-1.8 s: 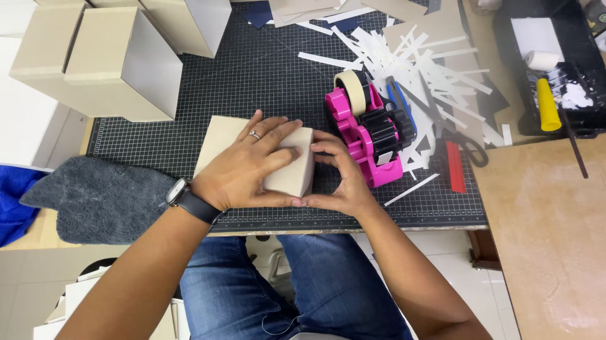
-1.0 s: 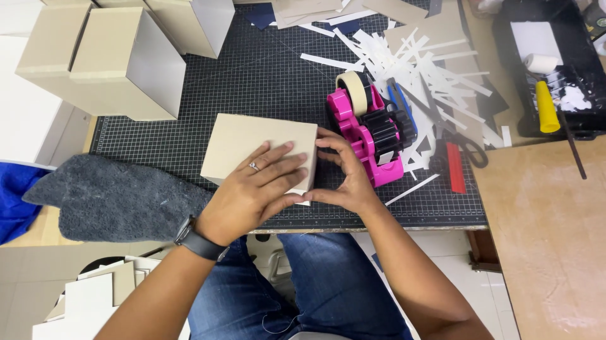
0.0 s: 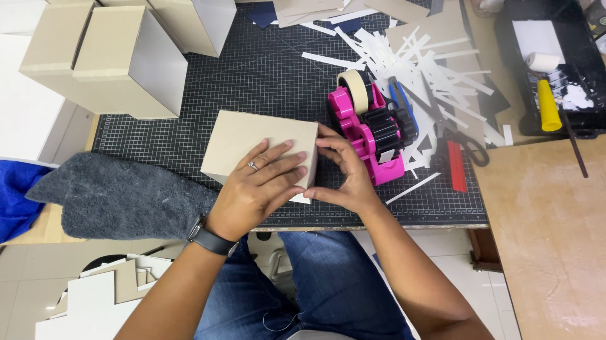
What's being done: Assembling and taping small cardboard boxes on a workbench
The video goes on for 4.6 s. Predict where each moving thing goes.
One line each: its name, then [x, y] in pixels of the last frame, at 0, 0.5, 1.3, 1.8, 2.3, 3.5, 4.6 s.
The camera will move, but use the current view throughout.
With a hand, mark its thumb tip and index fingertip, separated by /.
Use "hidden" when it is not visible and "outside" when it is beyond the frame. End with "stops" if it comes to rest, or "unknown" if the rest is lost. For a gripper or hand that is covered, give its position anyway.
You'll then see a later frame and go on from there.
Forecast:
right hand: [301, 195]/[317, 143] [301, 196]/[316, 143] [300, 196]/[316, 143] [303, 195]/[318, 145] [302, 197]/[316, 146] [301, 201]/[314, 159] [300, 200]/[316, 159]

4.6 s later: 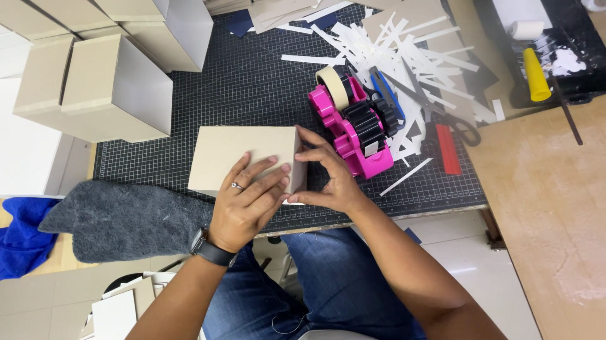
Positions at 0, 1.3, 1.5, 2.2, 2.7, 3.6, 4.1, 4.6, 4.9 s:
piece of masking tape: hidden hidden hidden [365, 124] [362, 123] [299, 174] [296, 175] stops
left hand: [293, 192]/[288, 184] [284, 185]/[289, 170] [283, 184]/[287, 162] [280, 181]/[286, 163] [278, 177]/[285, 161] [276, 170]/[284, 158] [282, 176]/[283, 156] [288, 165]/[283, 156] [286, 185]/[285, 166]
right hand: [288, 200]/[297, 158] [306, 198]/[315, 152] [406, 94]/[390, 91] [374, 100]/[374, 107] [369, 115]/[380, 118] [313, 176]/[308, 172] [310, 175]/[305, 172] [309, 174]/[305, 172] [303, 176]/[302, 174]

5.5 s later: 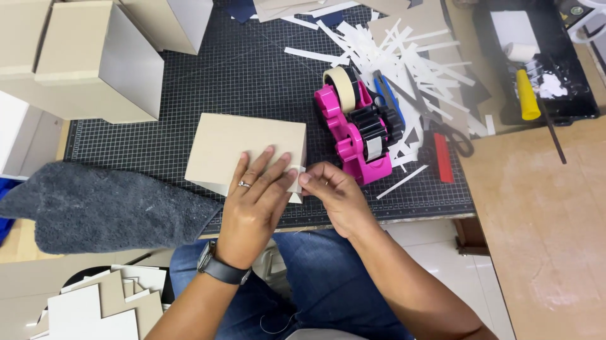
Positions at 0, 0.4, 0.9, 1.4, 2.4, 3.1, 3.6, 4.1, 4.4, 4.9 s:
piece of masking tape: [373, 147] [373, 147] [373, 147] [373, 147] [376, 147] [353, 159] [312, 138] [305, 136] stops
left hand: [296, 187]/[299, 174] [296, 186]/[298, 173] [295, 186]/[295, 174] [297, 184]/[302, 161] [287, 150]/[298, 133] [285, 145]/[297, 128] [285, 142]/[296, 130] [293, 136]/[294, 131] [297, 141]/[294, 131] [298, 139]/[294, 130]
right hand: [302, 178]/[304, 179] [305, 167]/[315, 158] [301, 179]/[313, 165] [311, 154]/[320, 144] [383, 146]/[387, 144] [360, 162]/[360, 160] [326, 137]/[321, 137] [318, 136]/[313, 135] stops

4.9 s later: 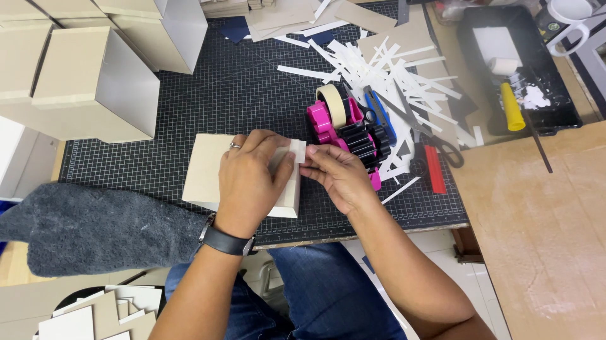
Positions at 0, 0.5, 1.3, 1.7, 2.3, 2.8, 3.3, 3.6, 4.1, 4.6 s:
left hand: [290, 155]/[286, 146] [289, 152]/[285, 148] [291, 145]/[283, 143] [288, 158]/[289, 150] [297, 153]/[289, 153] [301, 167]/[289, 153] [277, 169]/[294, 161] [275, 169]/[294, 165] [277, 161]/[294, 147] [272, 170]/[288, 156]
right hand: [310, 150]/[305, 150] [312, 147]/[306, 149] [312, 148]/[308, 150] [303, 150]/[302, 152] [303, 155]/[308, 152] [308, 139]/[305, 147] [298, 150]/[301, 153] [299, 154]/[303, 154] [398, 152]/[402, 144] [373, 116]/[368, 125]

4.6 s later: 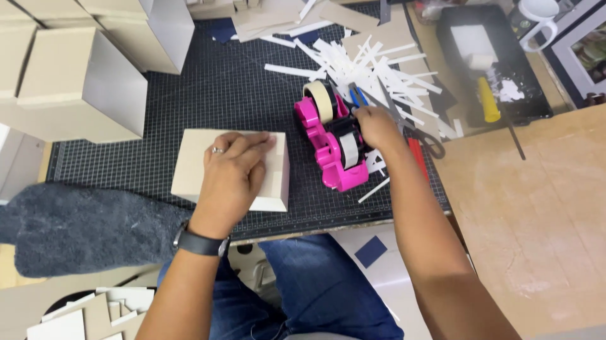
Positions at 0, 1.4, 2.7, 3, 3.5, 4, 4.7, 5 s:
red plastic scraper: [418, 156] [418, 156] [418, 156] [418, 156] [418, 156] [415, 148] [382, 142] [267, 150]
piece of masking tape: [348, 144] [286, 160] [285, 163] [284, 164] hidden hidden hidden hidden
left hand: [260, 159]/[275, 146] [262, 157]/[272, 146] [271, 169]/[272, 149] [285, 162]/[272, 145] [286, 173]/[275, 143] [286, 161]/[275, 138] [273, 200]/[257, 137] [265, 198]/[255, 137]
right hand: [357, 109]/[354, 118] [296, 161]/[293, 160] [288, 162]/[290, 165] [290, 163]/[298, 165] [293, 155]/[297, 157] [414, 152]/[432, 149] [384, 143]/[396, 127] [284, 155]/[266, 139]

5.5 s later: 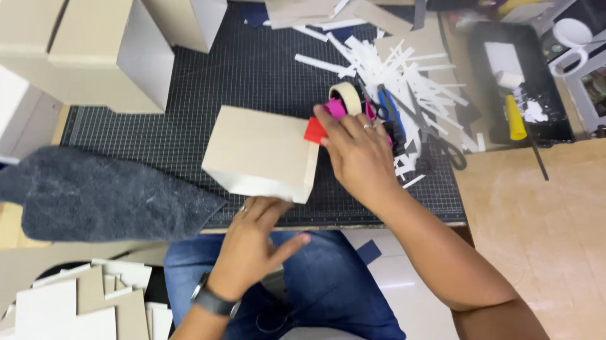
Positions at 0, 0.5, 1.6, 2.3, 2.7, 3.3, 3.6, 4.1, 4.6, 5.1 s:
beige cardboard box: [260, 154] [256, 157] [279, 200] [288, 207] [251, 187] [256, 160] [267, 153] [275, 143] stops
red plastic scraper: [317, 131] [319, 167] [264, 193] [351, 113] [441, 156] [443, 165] [443, 165] [443, 165] [434, 152] [409, 176]
left hand: [308, 238]/[293, 203] [316, 180]/[317, 163] [306, 225]/[315, 197] [287, 244]/[292, 211] [282, 226]/[289, 191] [299, 198]/[304, 175] [297, 196]/[301, 189] [290, 194]/[295, 201] [300, 202]/[297, 192] [298, 201]/[302, 192]
right hand: [325, 138]/[318, 108] [323, 176]/[316, 146] [295, 199]/[275, 178] [345, 119]/[360, 88] [439, 166]/[462, 143] [287, 231]/[320, 158] [285, 214]/[332, 156] [294, 213]/[338, 165] [426, 162]/[440, 149] [402, 181]/[415, 174]

